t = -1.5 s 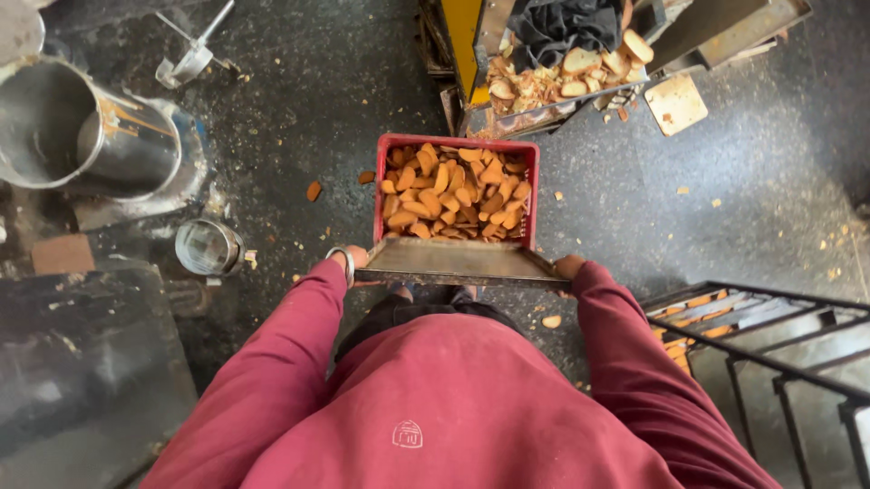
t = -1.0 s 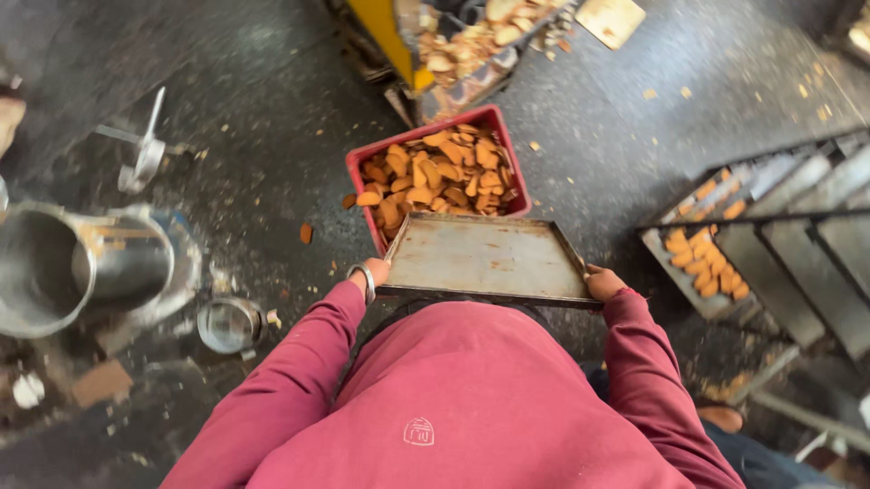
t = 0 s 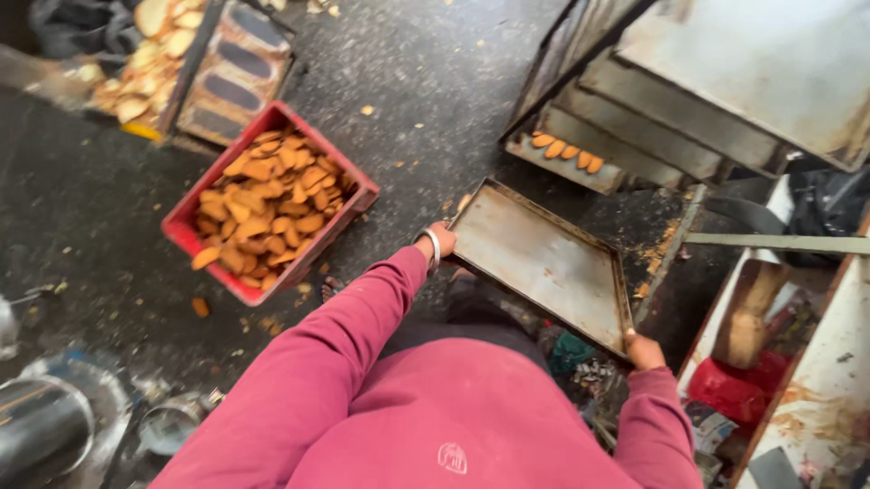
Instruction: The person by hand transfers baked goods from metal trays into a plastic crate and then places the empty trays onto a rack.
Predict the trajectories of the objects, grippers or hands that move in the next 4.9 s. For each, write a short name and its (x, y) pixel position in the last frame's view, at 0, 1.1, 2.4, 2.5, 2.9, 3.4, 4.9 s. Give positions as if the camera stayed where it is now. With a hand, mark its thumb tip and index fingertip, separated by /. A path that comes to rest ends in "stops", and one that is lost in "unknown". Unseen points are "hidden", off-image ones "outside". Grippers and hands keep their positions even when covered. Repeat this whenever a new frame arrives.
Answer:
metal baking tray: (541, 266) (584, 170) (564, 107) (564, 107) (564, 107) (564, 107) hidden
metal baking tray: (568, 153) (568, 153) (568, 153) (568, 153) (568, 139) (540, 178) (272, 268)
batch of golden rusks: (567, 151) (567, 151) (567, 151) (567, 151) (567, 137) (544, 176) (292, 247)
left hand: (463, 232)/(457, 228) (484, 218)/(465, 200) (452, 226)/(446, 223) (454, 222)/(448, 218) (465, 208)/(460, 202) (451, 214)/(444, 211) (231, 334)/(242, 337)
right hand: (617, 314)/(614, 329) (622, 180)/(600, 177) (559, 165)/(550, 170) (553, 172)/(546, 177) (552, 136)/(549, 132) (498, 227)/(505, 222) (345, 205)/(342, 195)

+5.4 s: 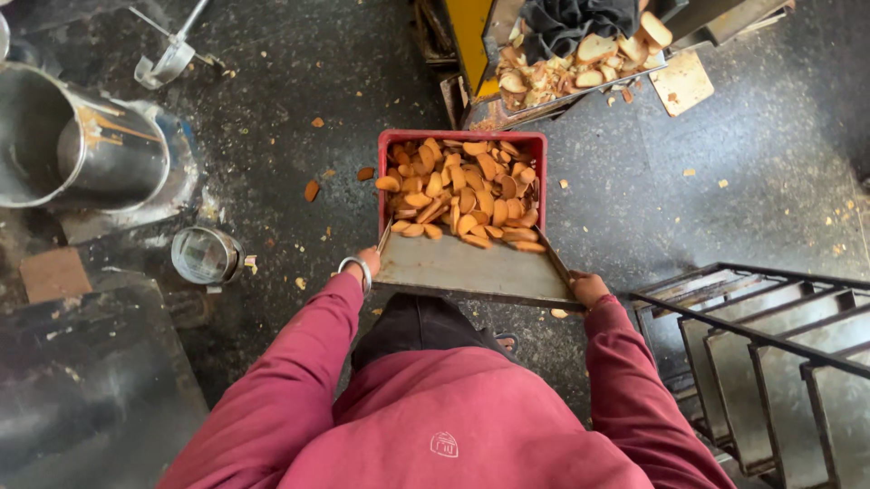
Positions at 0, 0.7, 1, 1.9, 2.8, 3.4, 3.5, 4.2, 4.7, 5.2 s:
metal baking tray: (470, 264) (463, 273) (470, 278) (576, 467) (734, 159) outside stops
left hand: (389, 245)/(386, 242) (388, 246)/(385, 248) (395, 251)/(392, 252) (546, 376)/(554, 358) (530, 277)/(529, 202) (500, 45)/outside (436, 210)/(415, 169) outside outside outside/(357, 479)
right hand: (567, 279)/(560, 272) (558, 304)/(550, 296) (560, 323)/(555, 314) outside (853, 446)/(810, 381) (723, 138)/(676, 69) (645, 224)/(599, 172) outside/(338, 463) outside (519, 403)/(503, 385)

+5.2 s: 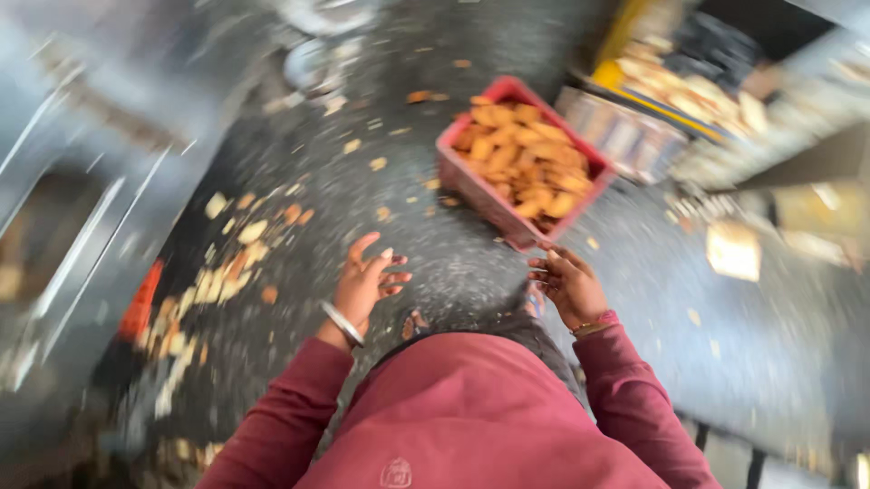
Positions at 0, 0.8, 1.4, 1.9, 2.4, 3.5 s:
left hand: (385, 255)/(377, 237) (607, 321)/(597, 301) (583, 175)/(579, 166) (595, 109)/(588, 111) (585, 14)/(580, 16) (573, 93)/(573, 99)
right hand: (555, 256)/(543, 246) (672, 391)/(658, 378) (643, 261)/(630, 250) (702, 174)/(687, 165) outside (800, 262)/(804, 239)

